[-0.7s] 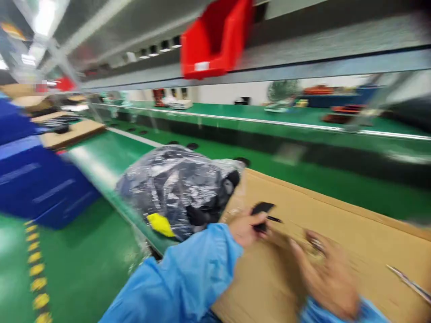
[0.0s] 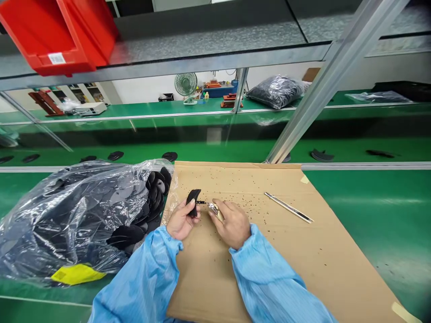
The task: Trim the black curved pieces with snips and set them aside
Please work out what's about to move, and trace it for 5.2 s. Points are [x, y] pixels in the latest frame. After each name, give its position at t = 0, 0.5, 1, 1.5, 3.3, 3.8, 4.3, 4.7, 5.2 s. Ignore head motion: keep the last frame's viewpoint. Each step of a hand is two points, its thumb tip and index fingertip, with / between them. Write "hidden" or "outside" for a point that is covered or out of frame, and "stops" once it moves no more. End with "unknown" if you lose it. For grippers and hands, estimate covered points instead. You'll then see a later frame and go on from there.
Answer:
metal snips with cream handles: [214, 209] [214, 209] [218, 210] [207, 219] [231, 207] [164, 199] [185, 181] [226, 201] [221, 202]
black curved piece with stem: [193, 201] [193, 201] [193, 199] [193, 209] [202, 202] [200, 203] [197, 203] [196, 203] [190, 198]
black oval pad: hidden hidden hidden hidden hidden [155, 188] [169, 185] [208, 200] [213, 206]
right hand: [212, 209]/[212, 201] [220, 214]/[212, 204] [216, 211]/[212, 204] [208, 222]/[203, 211] [226, 200]/[219, 198] [164, 207]/[160, 203] [173, 190]/[177, 183] [212, 201]/[217, 194] [216, 205]/[218, 197]

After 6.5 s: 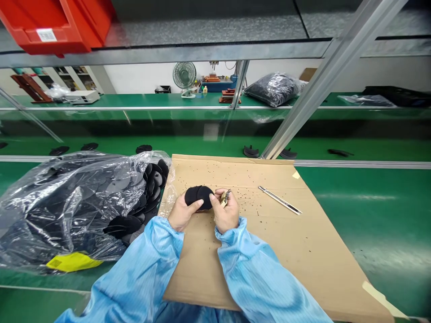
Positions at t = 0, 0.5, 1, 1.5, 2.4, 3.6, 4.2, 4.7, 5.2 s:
metal snips with cream handles: [224, 198] [215, 200] [218, 201] [214, 207] [231, 196] [228, 194] [219, 196] [206, 199] [206, 202]
black curved piece with stem: [194, 196] [196, 199] [195, 201] [197, 199] [182, 163] [175, 149] stops
black oval pad: [205, 197] [203, 200] [203, 203] [198, 199] [183, 163] [175, 149] stops
black curved piece with stem: [251, 152] [251, 152] [251, 152] [251, 152] [251, 152] [250, 146] [195, 196] [185, 192] [187, 194]
left hand: [203, 200]/[202, 190] [203, 202]/[204, 195] [204, 205]/[204, 199] [198, 196]/[200, 194] [191, 162]/[187, 154] [233, 146]/[226, 142] [189, 180]/[186, 183] stops
right hand: [212, 195]/[215, 193] [205, 199]/[206, 199] [203, 201]/[208, 204] [204, 203]/[201, 201] [225, 186]/[222, 187] [223, 186]/[224, 186] [212, 195]/[212, 184] [204, 203]/[203, 193] [207, 205]/[202, 196]

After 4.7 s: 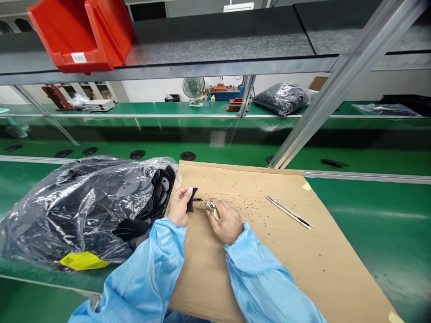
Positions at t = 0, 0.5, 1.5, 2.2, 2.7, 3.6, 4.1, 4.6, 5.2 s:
metal snips with cream handles: [211, 207] [211, 210] [220, 205] [206, 215] [205, 217] [233, 203] [162, 196] [191, 189] [226, 207]
black curved piece with stem: [191, 199] [193, 201] [195, 192] [194, 203] [196, 207] [200, 198] hidden hidden [203, 199]
black oval pad: hidden hidden hidden hidden hidden hidden hidden [177, 185] [213, 205]
left hand: [193, 188]/[190, 189] [194, 190]/[191, 190] [196, 191]/[192, 187] [197, 193]/[198, 193] [201, 196]/[201, 196] [205, 196]/[203, 194] unknown
right hand: [209, 210]/[209, 201] [212, 213]/[207, 204] [217, 206]/[215, 198] [205, 217]/[203, 209] [207, 222]/[202, 213] [221, 201]/[220, 196] [160, 207]/[163, 203] [178, 194]/[183, 188] [217, 207]/[219, 199]

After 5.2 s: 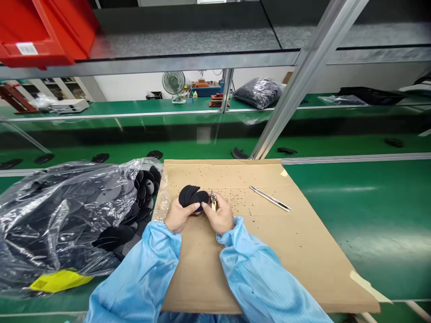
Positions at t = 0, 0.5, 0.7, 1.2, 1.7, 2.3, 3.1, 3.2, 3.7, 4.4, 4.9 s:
metal snips with cream handles: [213, 201] [216, 201] [215, 202] [212, 205] [212, 205] [214, 207] [216, 209] [215, 208] [212, 212] [217, 213] [213, 212]
black curved piece with stem: [189, 196] [192, 200] [191, 201] [191, 202] [193, 204] [194, 205] [195, 205] [195, 204] [192, 203] [198, 204] [196, 200]
left hand: [200, 204]/[196, 189] [199, 201]/[199, 194] [199, 202]/[197, 196] [199, 203]/[198, 198] [199, 206]/[201, 203] [199, 206]/[201, 203] [200, 209]/[203, 207] [200, 208]/[202, 206] [196, 205]/[196, 199] [201, 208]/[195, 202] [199, 202]/[199, 196]
right hand: [204, 202]/[206, 194] [206, 202]/[206, 198] [206, 203]/[205, 199] [203, 206]/[201, 199] [201, 206]/[207, 209] [201, 205]/[208, 210] [201, 207]/[208, 209] [201, 207]/[208, 209] [196, 211]/[202, 206] [202, 207]/[205, 203] [203, 207]/[202, 198]

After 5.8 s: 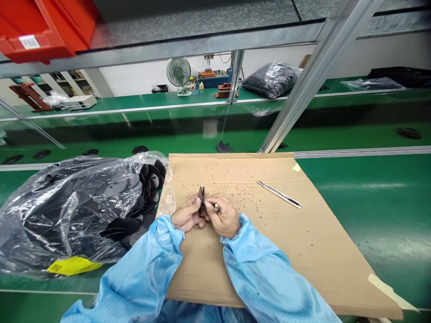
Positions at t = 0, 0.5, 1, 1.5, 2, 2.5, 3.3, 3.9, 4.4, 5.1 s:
metal snips with cream handles: [217, 208] [215, 210] [214, 209] [216, 208] [216, 203] [217, 202] [218, 204] [224, 199] [223, 198] [222, 194]
black curved piece with stem: [202, 201] [201, 200] [198, 198] [200, 198] [199, 197] [200, 196] [199, 194] [181, 142] [172, 146] [172, 146]
black oval pad: [203, 201] [202, 200] [199, 198] [201, 198] [200, 197] [201, 196] [200, 194] [181, 142] [172, 146] [172, 146]
black curved piece with stem: [224, 148] [224, 148] [224, 148] [224, 148] [224, 148] [224, 148] [224, 148] [224, 148] [219, 143] [211, 166]
left hand: [200, 198]/[209, 194] [198, 196]/[209, 198] [195, 197]/[204, 191] [200, 197]/[204, 190] [204, 195]/[209, 204] [201, 195]/[207, 199] [201, 195]/[201, 188] [185, 147]/[181, 138] [212, 152]/[205, 145] [193, 162]/[192, 159]
right hand: [207, 202]/[203, 203] [206, 203]/[202, 202] [204, 204]/[201, 199] [206, 202]/[204, 202] [206, 200]/[205, 199] [204, 200]/[204, 197] [208, 201]/[207, 198] [218, 191]/[216, 191] [215, 190]/[214, 193] [212, 190]/[222, 182]

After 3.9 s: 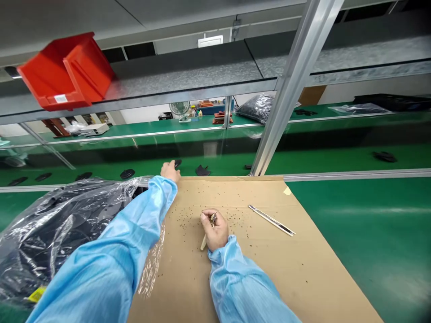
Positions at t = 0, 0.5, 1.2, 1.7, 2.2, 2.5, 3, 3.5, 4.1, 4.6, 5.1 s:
metal snips with cream handles: [210, 224] [209, 223] [210, 219] [196, 224] [195, 226] [197, 225] [196, 227] [202, 223] [191, 234] stops
black curved piece with stem: [176, 165] [168, 169] stops
black oval pad: [176, 165] [168, 169] stops
black curved piece with stem: [203, 171] [205, 170] [178, 194] [158, 219] [157, 219] [158, 218] [157, 216] [160, 214] [162, 224] [166, 227] [169, 228]
left hand: [179, 171]/[176, 162] [206, 175]/[199, 168] [183, 186]/[183, 183] [177, 210]/[176, 209] [178, 210]/[177, 210] [178, 210]/[177, 210] [176, 208]/[176, 205] [178, 214]/[177, 207] [180, 214]/[182, 212] [181, 216]/[184, 214] [184, 217]/[185, 214]
right hand: [204, 215]/[203, 215] [201, 214]/[201, 218] [199, 214]/[211, 206] [191, 225]/[194, 213] [191, 226]/[192, 217] [196, 225]/[193, 220] [190, 230]/[189, 227] [191, 227]/[192, 222] [189, 236]/[186, 227] [192, 239]/[189, 232] [195, 242]/[191, 236]

